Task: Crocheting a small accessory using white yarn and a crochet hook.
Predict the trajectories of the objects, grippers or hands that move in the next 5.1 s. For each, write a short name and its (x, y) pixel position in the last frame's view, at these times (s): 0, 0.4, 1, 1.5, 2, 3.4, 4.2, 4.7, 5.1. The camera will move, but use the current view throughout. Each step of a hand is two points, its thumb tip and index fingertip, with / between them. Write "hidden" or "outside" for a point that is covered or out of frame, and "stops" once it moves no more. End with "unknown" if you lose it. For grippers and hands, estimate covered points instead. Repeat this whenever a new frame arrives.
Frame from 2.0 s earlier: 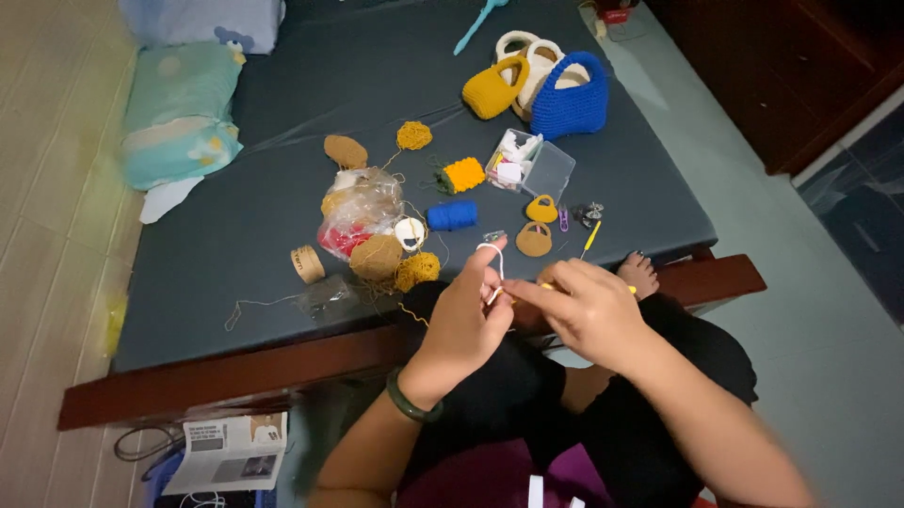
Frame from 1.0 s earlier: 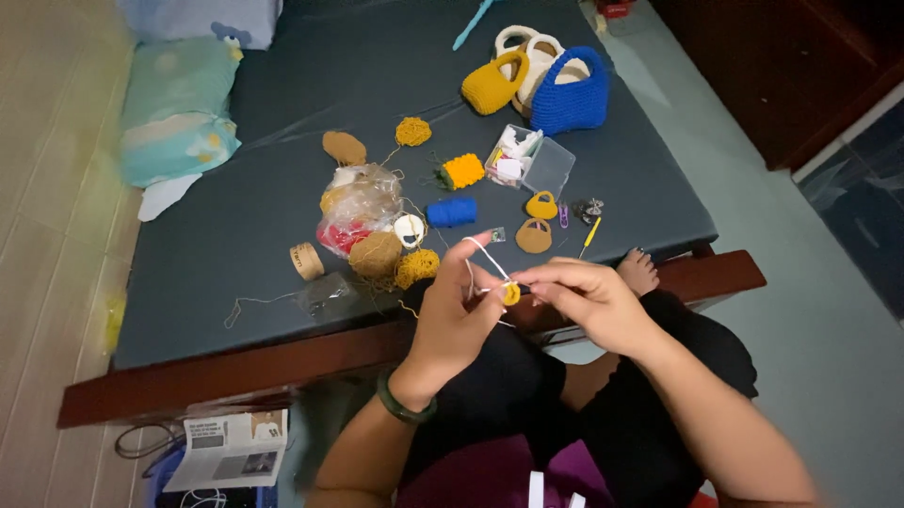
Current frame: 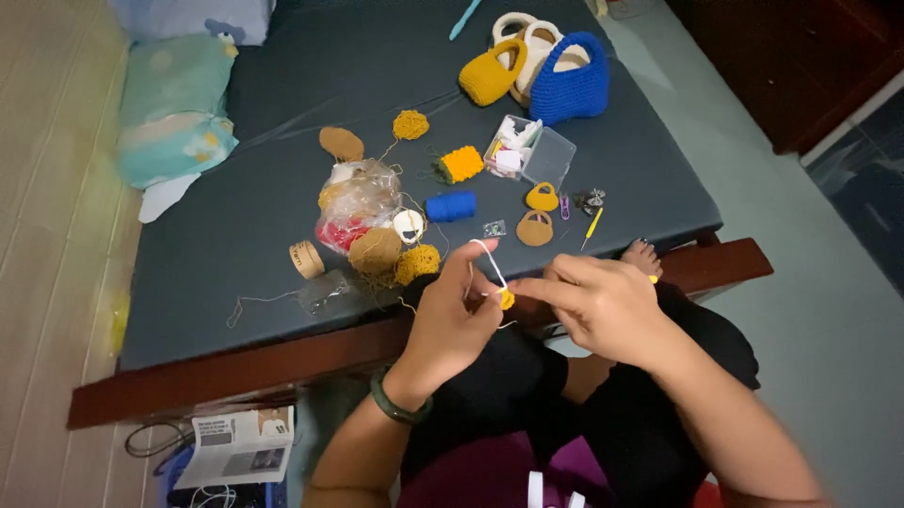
small yellow and white crochet piece: (506, 299) (505, 304) (506, 299) (509, 298) (508, 299) (506, 301) (496, 287) (493, 277) (508, 281)
white yarn strand: (490, 260) (492, 262) (490, 258) (493, 257) (493, 257) (492, 258) (491, 257) (481, 250) (480, 244)
left hand: (489, 303)/(489, 244) (490, 306)/(493, 249) (492, 306)/(492, 243) (505, 305)/(494, 241) (504, 303)/(495, 241) (503, 305)/(493, 235) (501, 295)/(492, 235) (501, 283)/(484, 226) (507, 283)/(476, 221)
right hand: (556, 290)/(519, 292) (562, 291)/(514, 294) (545, 286)/(513, 288) (542, 285)/(516, 287) (541, 284)/(512, 286) (551, 294)/(517, 299) (554, 294)/(516, 286) (553, 288)/(514, 273) (543, 277)/(517, 268)

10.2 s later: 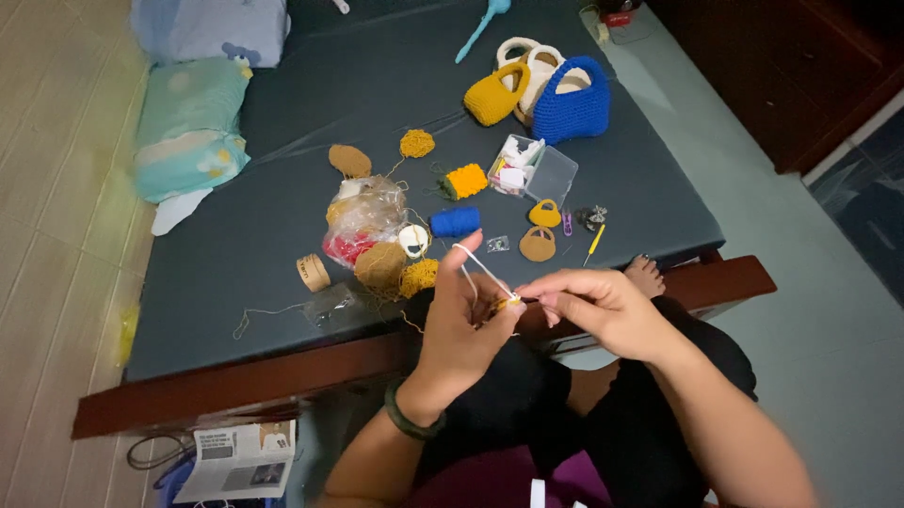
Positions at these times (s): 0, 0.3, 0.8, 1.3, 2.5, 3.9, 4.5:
yellow-handled crochet hook: (548, 299) (549, 298) (546, 302) (547, 297) (541, 276) (540, 292) (544, 303)
small yellow and white crochet piece: (510, 302) (511, 300) (502, 304) (501, 294) (510, 269) (497, 287) (513, 307)
white yarn strand: (482, 265) (482, 264) (480, 266) (480, 269) (470, 260) (470, 249) (490, 258)
left hand: (519, 312)/(477, 237) (517, 313)/(473, 238) (513, 309)/(472, 234) (501, 299)/(463, 240) (512, 272)/(445, 236) (493, 291)/(462, 221) (508, 306)/(490, 232)
right hand: (545, 299)/(521, 296) (545, 300)/(520, 290) (558, 304)/(521, 303) (555, 304)/(521, 296) (538, 274)/(521, 261) (546, 292)/(508, 280) (541, 297)/(498, 291)

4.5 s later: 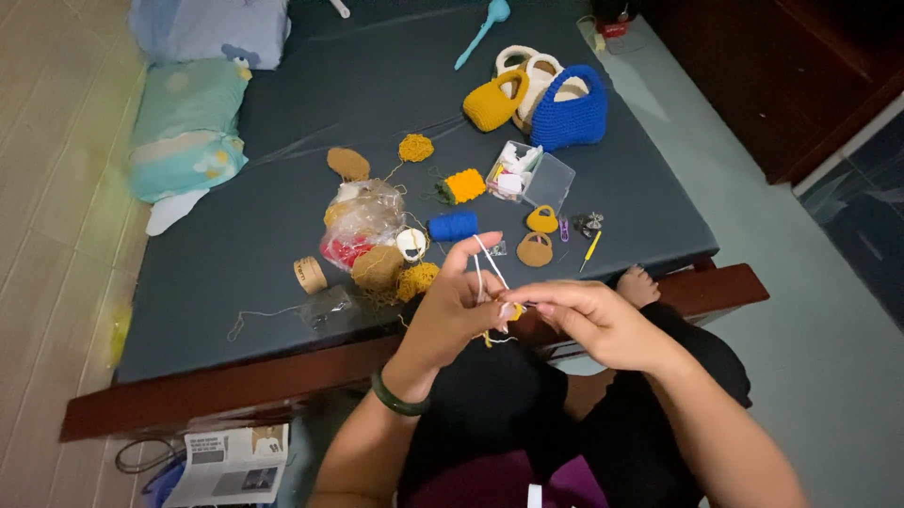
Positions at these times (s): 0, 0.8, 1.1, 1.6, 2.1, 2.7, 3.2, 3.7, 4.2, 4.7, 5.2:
yellow-handled crochet hook: (545, 306) (550, 303) (552, 302) (548, 308) (551, 314) (549, 314) (552, 310) (553, 306) (563, 300) (565, 303) (559, 308)
white yarn strand: (490, 261) (495, 259) (494, 259) (491, 264) (500, 269) (495, 264) (493, 263) (494, 262) (508, 266) (510, 269) (497, 262)
left hand: (508, 309)/(491, 236) (517, 311)/(492, 238) (518, 312)/(493, 227) (518, 322)/(495, 224) (517, 341)/(504, 231) (517, 316)/(492, 230) (513, 308)/(488, 230) (519, 310)/(493, 229) (527, 316)/(513, 235) (528, 314)/(515, 234) (516, 296)/(506, 227)
right hand: (542, 301)/(499, 294) (554, 304)/(517, 282) (548, 303)/(532, 291) (543, 305)/(530, 311) (544, 307)/(529, 315) (550, 309)/(518, 306) (550, 312)/(521, 303) (551, 307)/(524, 293) (559, 298)/(539, 292) (537, 313)/(527, 291) (534, 314)/(535, 312)

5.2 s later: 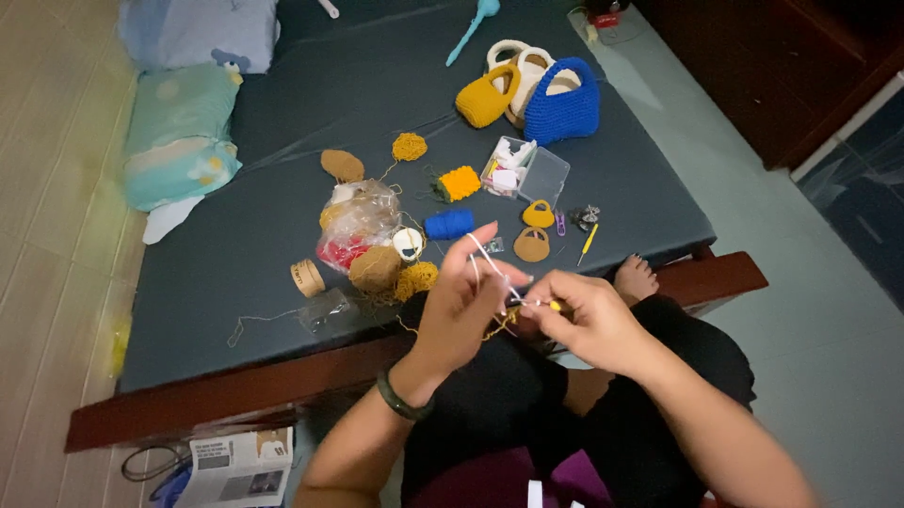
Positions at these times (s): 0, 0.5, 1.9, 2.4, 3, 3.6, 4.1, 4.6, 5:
yellow-handled crochet hook: (552, 305) (542, 324) (552, 304) (544, 302) (537, 303) (535, 299) (536, 302) (536, 302) (543, 303)
small yellow and white crochet piece: (514, 310) (518, 330) (524, 308) (518, 306) (510, 303) (508, 308) (511, 313) (511, 308) (525, 320)
white yarn strand: (489, 261) (481, 276) (487, 338) (491, 325) (499, 345) (495, 338) (496, 338) (499, 343) (493, 359)
left hand: (509, 294)/(497, 226) (476, 255)/(475, 219) (486, 297)/(499, 286) (521, 312)/(502, 300) (507, 301)/(502, 299) (499, 298)/(498, 302) (497, 303)/(498, 309) (500, 314)/(498, 314) (493, 340)/(483, 304)
right hand: (528, 311)/(529, 310) (522, 332)/(524, 334) (527, 311)/(524, 316) (528, 304)/(531, 313) (511, 318)/(513, 307) (512, 302)/(509, 306) (520, 307)/(517, 311) (510, 317)/(513, 313) (524, 312)/(514, 317)

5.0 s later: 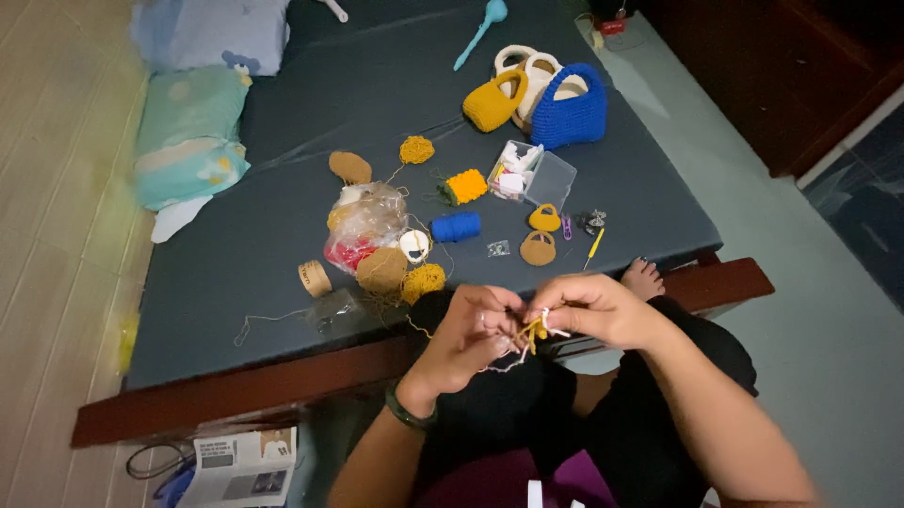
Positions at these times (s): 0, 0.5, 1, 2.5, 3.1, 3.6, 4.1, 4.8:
yellow-handled crochet hook: (557, 308) (561, 304) (563, 303) (572, 293) (571, 298) (564, 301) (570, 292) (543, 299)
small yellow and white crochet piece: (538, 325) (536, 323) (538, 321) (544, 308) (543, 312) (533, 313) (516, 300) (506, 309)
white yarn strand: (506, 363) (495, 362) (493, 353) (501, 360) (486, 316) (493, 294) (515, 270) (501, 271)
left hand: (505, 343)/(495, 307) (491, 313)/(502, 298) (503, 310)/(493, 299) (498, 342)/(527, 309) (483, 291)/(493, 274) (451, 306)/(473, 302) (528, 302)/(519, 249) (516, 293)/(509, 244)
right hand: (537, 316)/(527, 321) (539, 318)/(523, 322) (538, 314)/(522, 316) (548, 301)/(534, 302) (546, 301)/(534, 304) (536, 302)/(527, 308) (539, 300)/(534, 300) (535, 306)/(528, 300)

